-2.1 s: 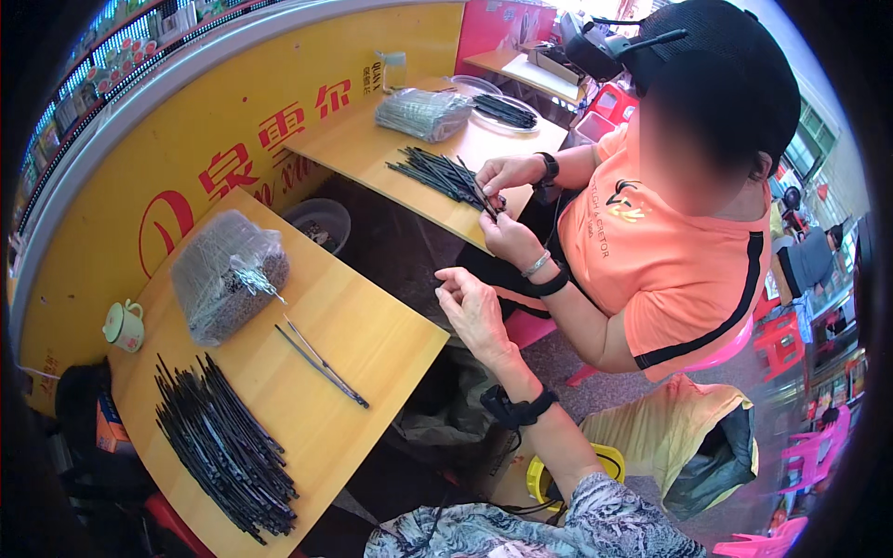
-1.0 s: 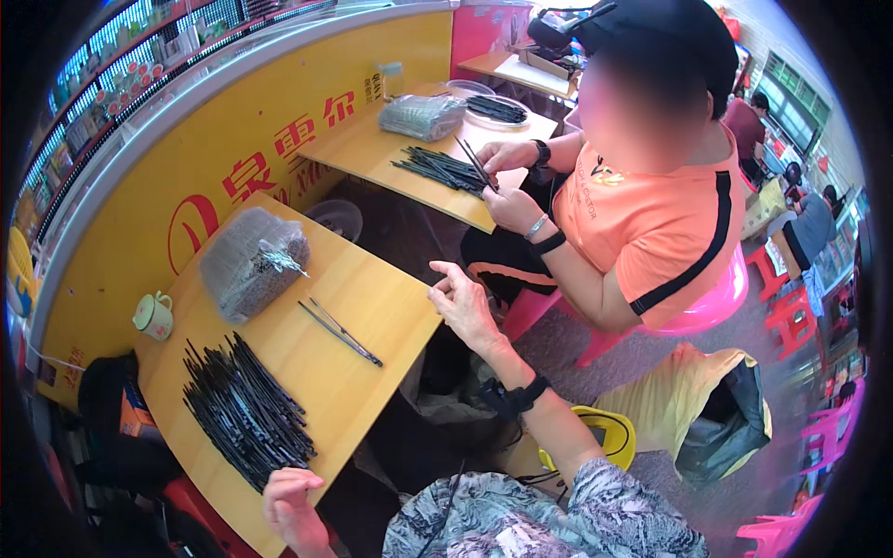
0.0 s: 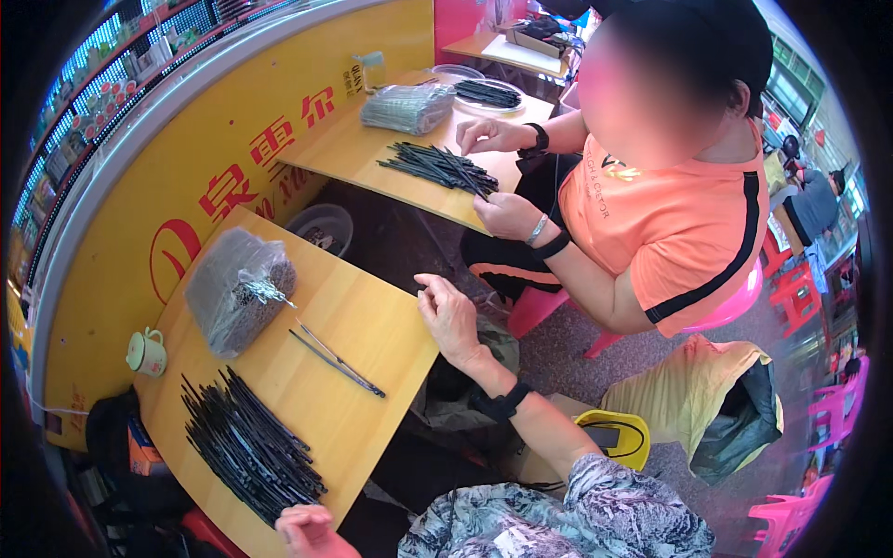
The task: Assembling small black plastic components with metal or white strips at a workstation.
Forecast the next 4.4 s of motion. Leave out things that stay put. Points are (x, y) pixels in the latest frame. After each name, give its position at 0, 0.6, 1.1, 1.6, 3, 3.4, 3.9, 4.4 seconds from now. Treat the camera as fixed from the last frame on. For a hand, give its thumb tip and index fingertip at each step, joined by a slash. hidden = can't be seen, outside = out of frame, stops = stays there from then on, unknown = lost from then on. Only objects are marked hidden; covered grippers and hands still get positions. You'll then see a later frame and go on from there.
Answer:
black hinged plastic rib: hidden hidden hidden hidden hidden (288, 439) (319, 470) (321, 470)
left hand: (286, 526)/(305, 516) (349, 464)/(366, 466) (342, 458)/(355, 457) (343, 457)/(354, 453) (324, 518)/(323, 512) (341, 512)/(356, 503) (347, 490)/(359, 473) (357, 495)/(373, 499)
right hand: (425, 293)/(422, 278) (419, 297)/(416, 283) (422, 298)/(418, 288) (421, 296)/(419, 290) (294, 460)/(307, 455) (296, 451)/(307, 446) (320, 464)/(332, 458) (344, 470)/(351, 461)

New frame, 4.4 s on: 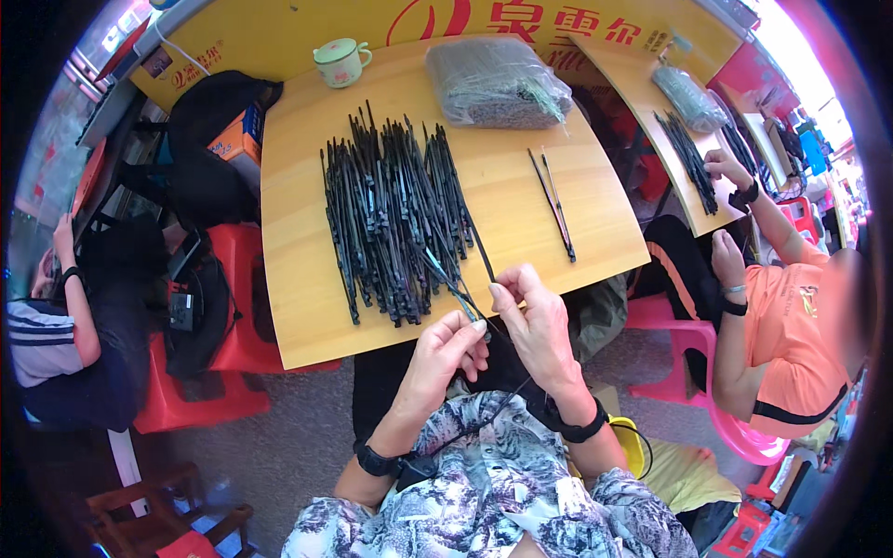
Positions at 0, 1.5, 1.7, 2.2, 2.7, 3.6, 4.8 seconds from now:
black hinged plastic rib: (467, 272) (494, 256) (499, 255) (504, 259) (510, 267) (532, 267) (541, 273)
thin metal wire: hidden hidden (556, 120) (558, 121) (561, 116) (609, 183) (591, 245)
left hand: (478, 320)/(482, 335) (512, 287)/(529, 285) (513, 292)/(528, 292) (516, 299)/(531, 301) (519, 306)/(533, 307) (532, 319)/(540, 294) (542, 324)/(544, 294)
right hand: (497, 288)/(506, 286) (528, 251)/(530, 248) (575, 144)/(581, 145) (572, 140)/(579, 145) (577, 132)/(580, 135) (620, 212)/(620, 216) (574, 280)/(566, 283)

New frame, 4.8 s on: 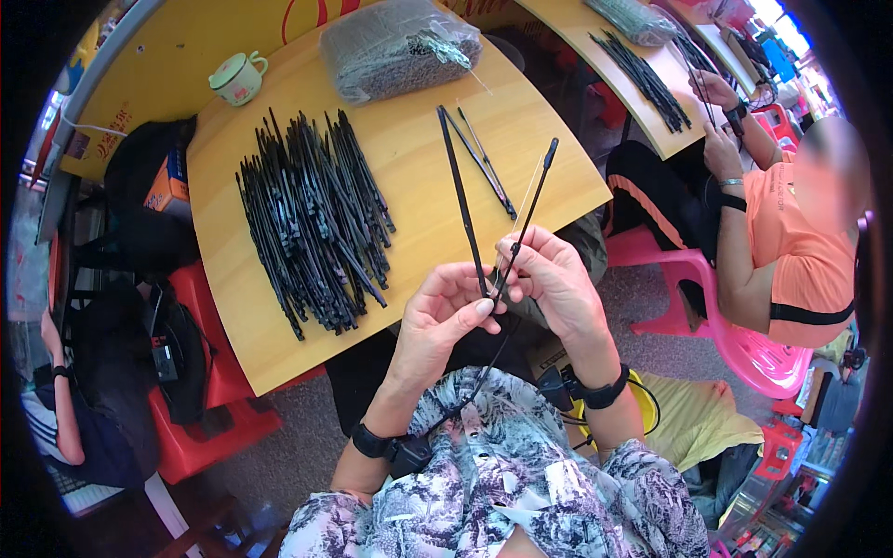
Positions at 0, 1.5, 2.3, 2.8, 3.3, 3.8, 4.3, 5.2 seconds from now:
black hinged plastic rib: (474, 244) (516, 223) (568, 177) (575, 157) stops
thin metal wire: (526, 199) (547, 200) (592, 162) (595, 143) (594, 134) (597, 134) stops
left hand: (487, 303)/(483, 267) (502, 265)/(501, 264) (561, 198)/(560, 195) (572, 170)/(570, 170) (559, 154)/(568, 160) (563, 158)/(568, 161) (570, 163)/(570, 164) (570, 163)/(570, 163)
right hand: (516, 244)/(509, 248) (537, 231)/(516, 221) (576, 179)/(575, 179) (595, 156)/(588, 156) (593, 145)/(587, 146) stops

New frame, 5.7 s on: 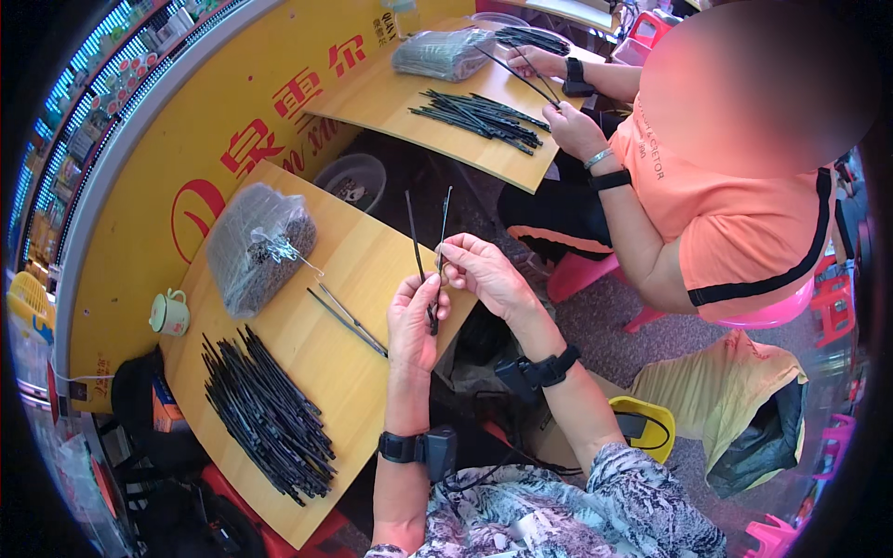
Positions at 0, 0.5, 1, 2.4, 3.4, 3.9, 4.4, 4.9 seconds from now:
thin metal wire: (444, 230) (444, 227) (459, 226) (462, 226) (453, 228) stops
right hand: (449, 243)/(444, 248) (450, 242)/(444, 248) (451, 242)/(443, 245) (454, 239)/(457, 240) (445, 243)/(458, 234) stops

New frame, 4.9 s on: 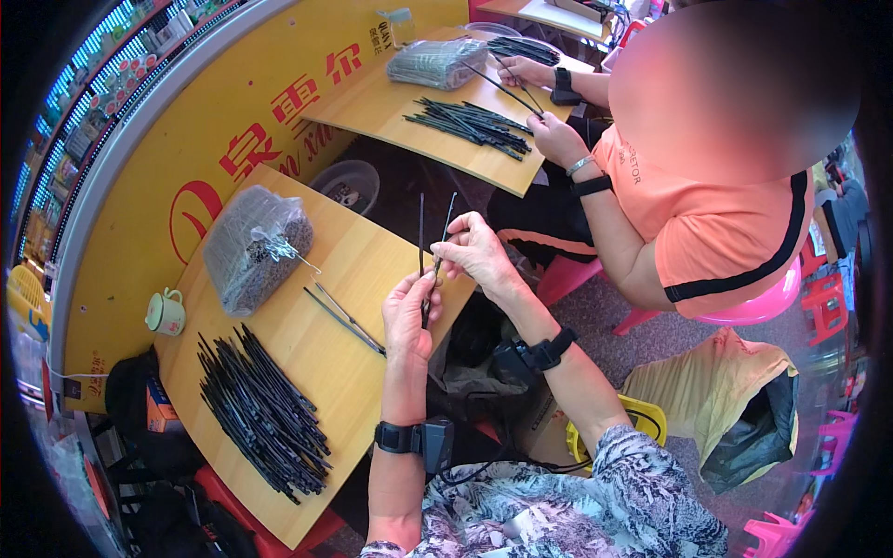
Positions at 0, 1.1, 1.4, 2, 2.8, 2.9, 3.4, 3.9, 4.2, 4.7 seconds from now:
black hinged plastic rib: (428, 262) (395, 282) (368, 315) (350, 324) (347, 308) (343, 323) (351, 339) stops
thin metal wire: (444, 234) (399, 260) (370, 300) (347, 320) (341, 307) (337, 322) (348, 334) stops
black hinged plastic rib: hidden hidden hidden (294, 457) (294, 457) (294, 457) (285, 451) (300, 463) (306, 461) (289, 406)
left hand: (428, 273)/(432, 270) (397, 295)/(401, 285) (382, 344)/(381, 319) (383, 358)/(373, 333) (259, 485)/(252, 462) (270, 492)/(264, 470) (295, 488)/(302, 471) (358, 463)/(373, 447) (361, 446)/(374, 422) (344, 419)/(361, 412)
right hand: (437, 245)/(451, 231) (416, 301)/(414, 292) (392, 341)/(396, 328) (377, 333)/(388, 327) (370, 333)/(366, 310) (368, 341)/(363, 319) (329, 450)/(335, 429) (368, 464)/(375, 444) (378, 456)/(384, 444) (361, 425)/(365, 419)

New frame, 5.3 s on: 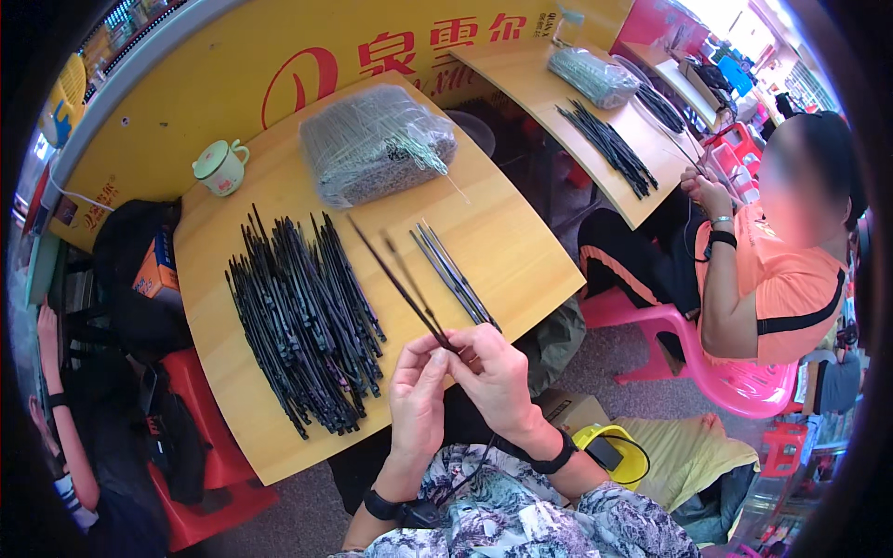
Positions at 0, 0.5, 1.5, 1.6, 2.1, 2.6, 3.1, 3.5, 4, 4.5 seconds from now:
black hinged plastic rib: (413, 299) (408, 299) (444, 334) (445, 337) (451, 369) (451, 375) (457, 375) (460, 377) (460, 384) (476, 375)
thin metal wire: (452, 184) (452, 184) (469, 203) (470, 206) (512, 306) (514, 316) (510, 323) (521, 317) (509, 350) (503, 344)
left hand: (434, 351)/(437, 341) (432, 353)/(435, 342) (451, 369)/(450, 358) (452, 372)/(451, 361) (465, 387)/(465, 361) (468, 393)/(465, 365) (473, 397)/(469, 371) (470, 393)/(466, 375) (462, 394)/(460, 388) (465, 386)/(465, 382)
right hand: (446, 353)/(453, 339) (485, 196)/(489, 190) (495, 240)/(495, 242) (496, 243)/(496, 245) (507, 324)/(503, 319) (500, 345)/(495, 341) (502, 344)/(499, 344) (505, 344)/(503, 345) (552, 318)/(503, 339) (499, 348)/(485, 353)

